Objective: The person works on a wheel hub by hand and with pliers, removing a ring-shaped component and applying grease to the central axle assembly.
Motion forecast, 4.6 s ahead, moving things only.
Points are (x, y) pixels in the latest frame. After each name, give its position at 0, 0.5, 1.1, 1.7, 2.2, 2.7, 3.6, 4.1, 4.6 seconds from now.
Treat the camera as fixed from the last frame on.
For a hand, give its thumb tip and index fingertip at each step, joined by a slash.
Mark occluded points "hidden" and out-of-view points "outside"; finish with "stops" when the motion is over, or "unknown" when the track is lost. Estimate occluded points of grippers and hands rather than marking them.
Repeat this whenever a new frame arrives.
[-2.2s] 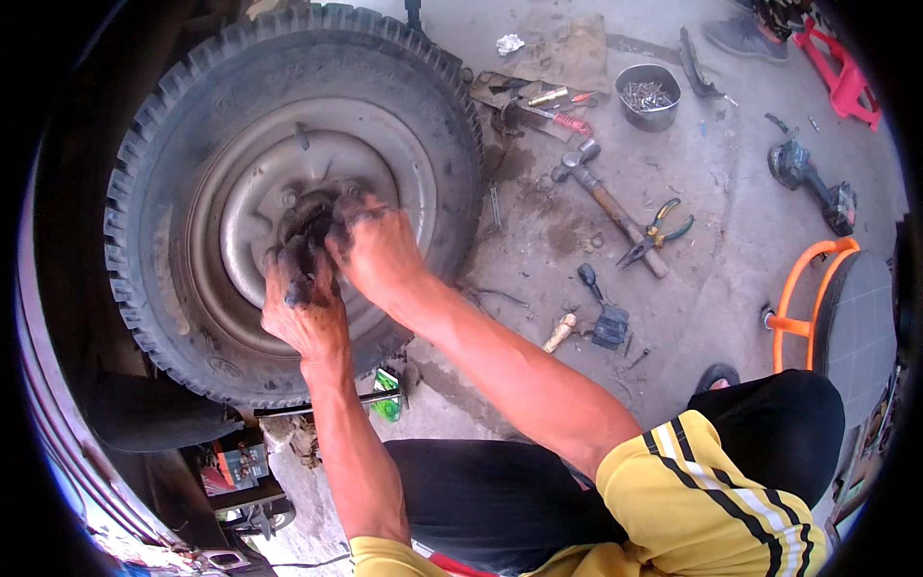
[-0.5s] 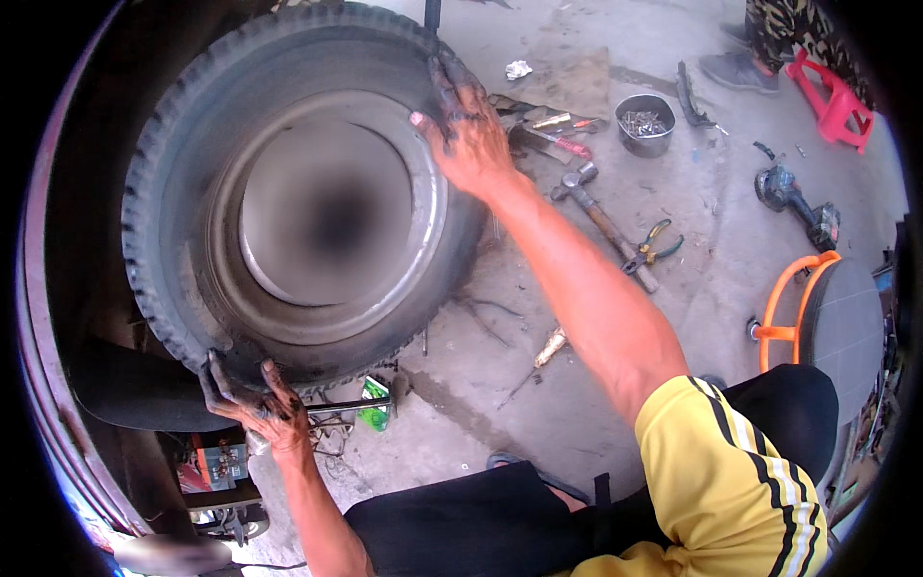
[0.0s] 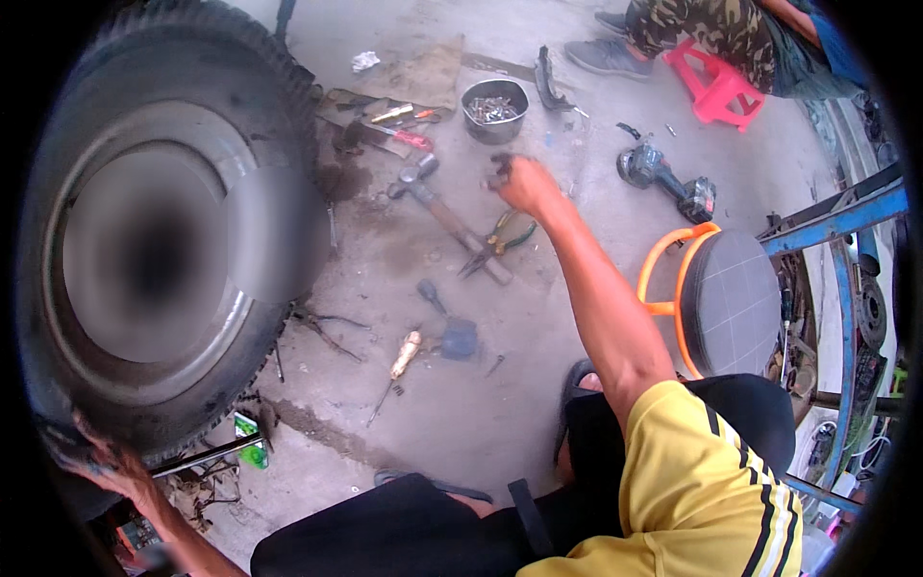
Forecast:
yellow and green long-nose pliers: (495, 245) (495, 245) (495, 245) (495, 245) (495, 245) (506, 250) (326, 101) (213, 201) (217, 332)
right hand: (484, 185)/(494, 163) (442, 219)/(448, 185) (546, 214)/(497, 166) (542, 216)/(503, 192) (563, 227)/(529, 194) (526, 271)/(523, 246) (331, 136)/(334, 136) (242, 242)/(267, 245) (272, 342)/(273, 346)

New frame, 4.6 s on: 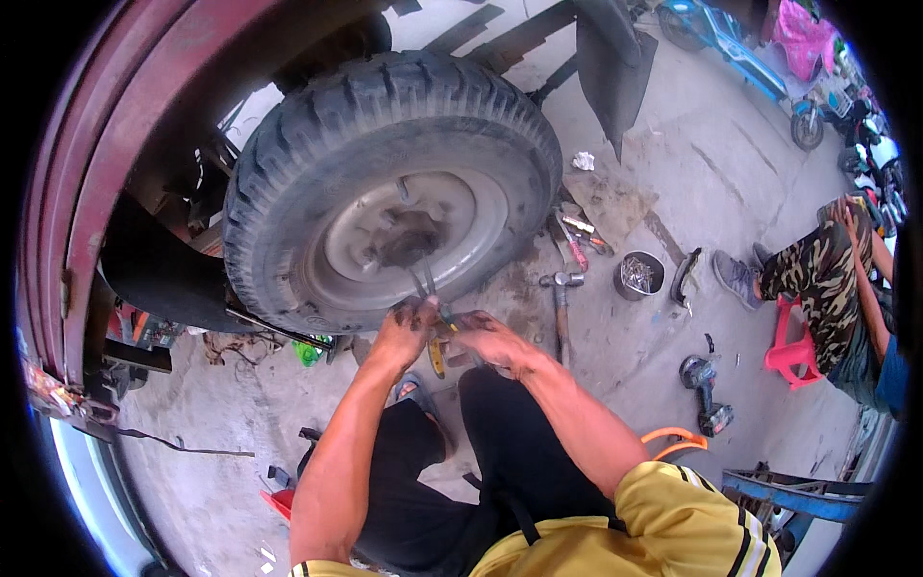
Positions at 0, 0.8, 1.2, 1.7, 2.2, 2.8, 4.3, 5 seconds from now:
yellow and green long-nose pliers: (436, 320) (436, 305) (441, 304) (443, 305) (451, 307) (441, 310) (455, 331) (438, 305)
left hand: (432, 297)/(429, 310) (429, 281)/(433, 297) (433, 276)/(438, 292) (446, 278)/(439, 295) (458, 293)/(431, 303) (438, 280)/(440, 295) (315, 92)/(284, 106) (311, 98)/(284, 114)
right hand: (448, 339)/(439, 336) (451, 316)/(437, 315) (451, 300)/(438, 308) (466, 294)/(431, 303) (478, 308)/(441, 306) (453, 304)/(439, 306) (462, 339)/(459, 332) (451, 298)/(441, 305)

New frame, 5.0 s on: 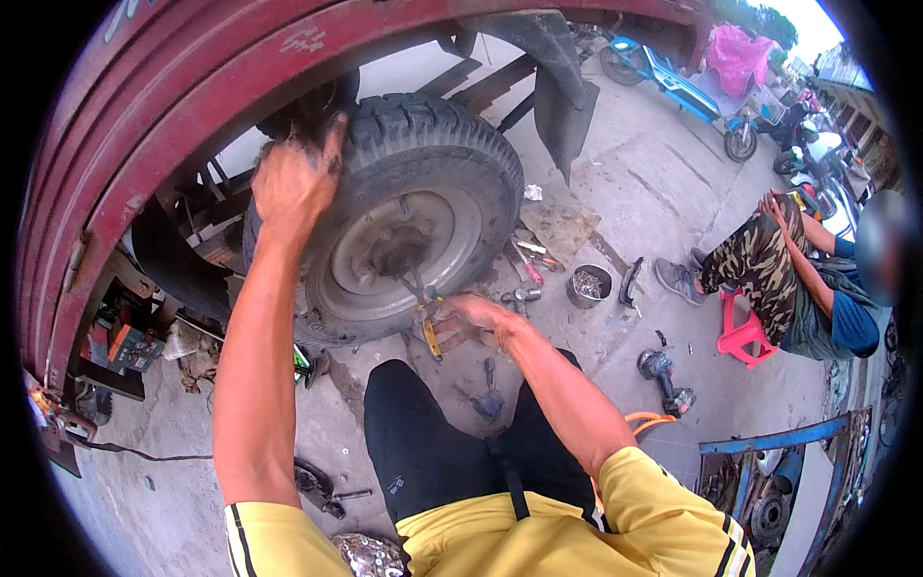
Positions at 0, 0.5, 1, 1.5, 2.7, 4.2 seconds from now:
left hand: (341, 121)/(303, 134) (355, 113)/(312, 120) (359, 111)/(311, 125) (334, 119)/(295, 141) (341, 118)/(297, 128) (349, 113)/(305, 127)
right hand: (434, 304)/(423, 313) (433, 315)/(422, 310) (451, 301)/(413, 300) (438, 337)/(434, 327) (420, 340)/(423, 332) (417, 340)/(426, 334)

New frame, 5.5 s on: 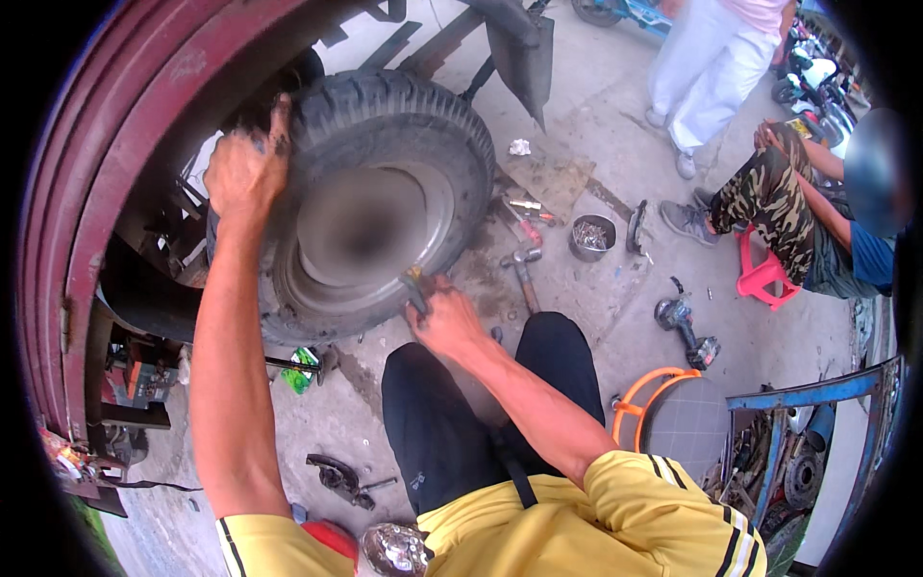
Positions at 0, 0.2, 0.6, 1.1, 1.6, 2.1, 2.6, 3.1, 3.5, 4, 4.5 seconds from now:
yellow and green long-nose pliers: (414, 280) (411, 279) (415, 282) (419, 282) (421, 284) (418, 282) (410, 298) (413, 279) (410, 282) (398, 293) (407, 299)
left hand: (286, 101)/(251, 128) (284, 105)/(250, 135) (285, 102)/(247, 124) (282, 103)/(247, 133) (285, 104)/(252, 139) (280, 105)/(247, 139) (275, 109)/(245, 149) (271, 108)/(241, 146) (273, 109)/(240, 149) (263, 120)/(240, 157) (273, 113)/(244, 145)
right hand: (413, 309)/(420, 289) (412, 310)/(417, 290) (413, 310)/(423, 299) (413, 312)/(422, 297) (412, 313)/(426, 304) (410, 309)/(421, 295) (406, 313)/(416, 313) (409, 306)/(421, 294) (402, 305)/(413, 295) (392, 304)/(400, 295) (402, 316)/(405, 321)

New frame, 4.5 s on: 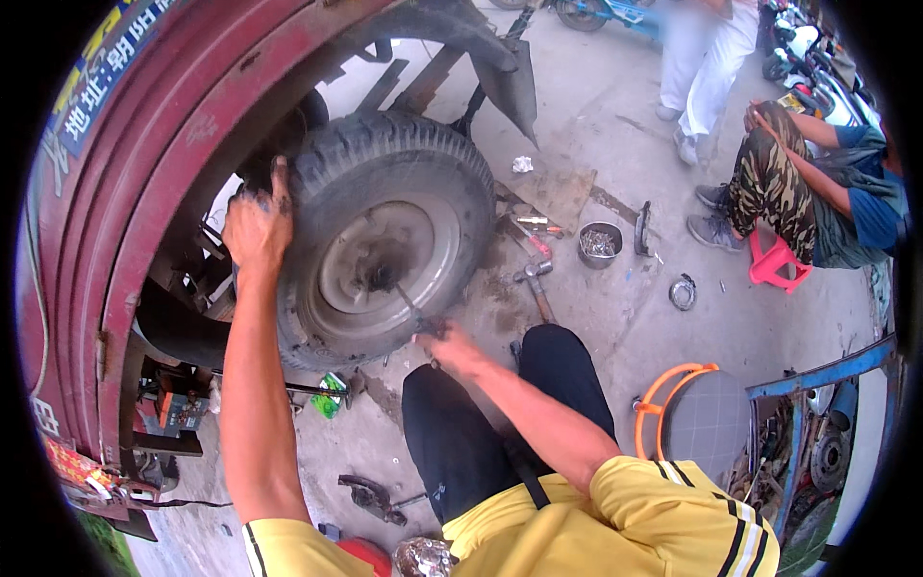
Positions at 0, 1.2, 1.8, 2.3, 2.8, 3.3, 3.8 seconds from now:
yellow and green long-nose pliers: (423, 320) (436, 338) (437, 336) (443, 317) (430, 311) (417, 309) (408, 309)
left hand: (280, 161)/(258, 190) (283, 152)/(255, 179) (235, 212)/(226, 219) (227, 228)/(222, 230) (227, 239)/(225, 244) (245, 304)/(218, 296) (347, 334)/(314, 321)
right hand: (419, 336)/(422, 341) (428, 340)/(431, 338) (434, 325)/(434, 331) (431, 331)/(437, 314) (439, 319)/(427, 318) (435, 305)/(416, 318) (425, 312)/(401, 315)

